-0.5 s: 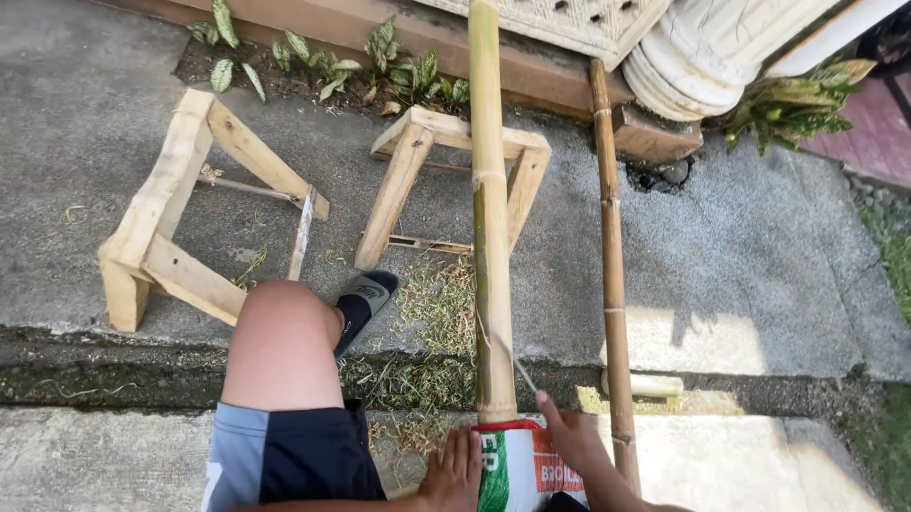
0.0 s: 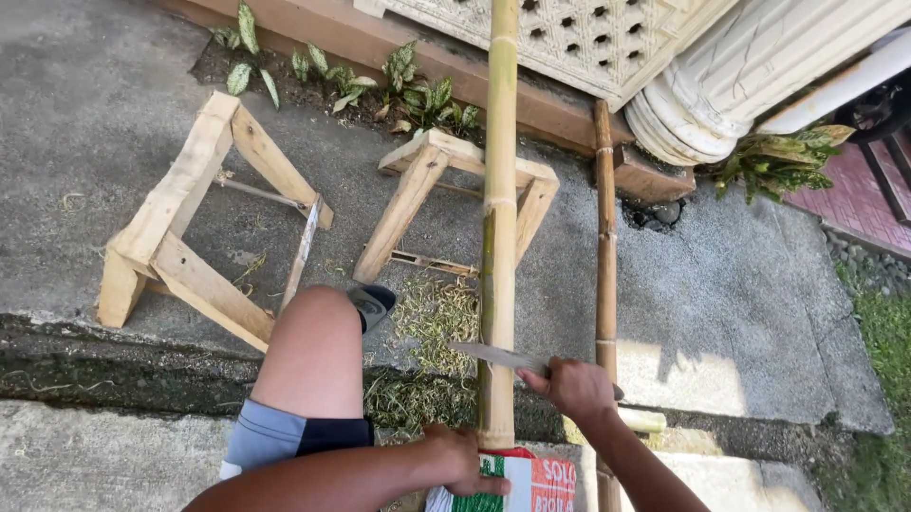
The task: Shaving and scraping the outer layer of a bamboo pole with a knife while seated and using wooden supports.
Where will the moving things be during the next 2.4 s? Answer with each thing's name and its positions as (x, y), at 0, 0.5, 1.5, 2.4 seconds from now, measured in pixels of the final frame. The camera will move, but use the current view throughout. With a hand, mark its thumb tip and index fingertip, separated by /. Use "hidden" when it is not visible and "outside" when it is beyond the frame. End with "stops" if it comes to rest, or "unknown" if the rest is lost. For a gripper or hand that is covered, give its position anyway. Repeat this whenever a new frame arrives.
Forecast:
metal knife: (524, 364) (531, 377) (530, 342) (534, 291)
left hand: (508, 490)/(470, 441) (523, 392)/(496, 379) (499, 295)/(484, 272) (506, 253)/(492, 233)
right hand: (523, 373)/(558, 384) (522, 387)/(560, 396) (519, 349)/(557, 366) (525, 310)/(565, 329)

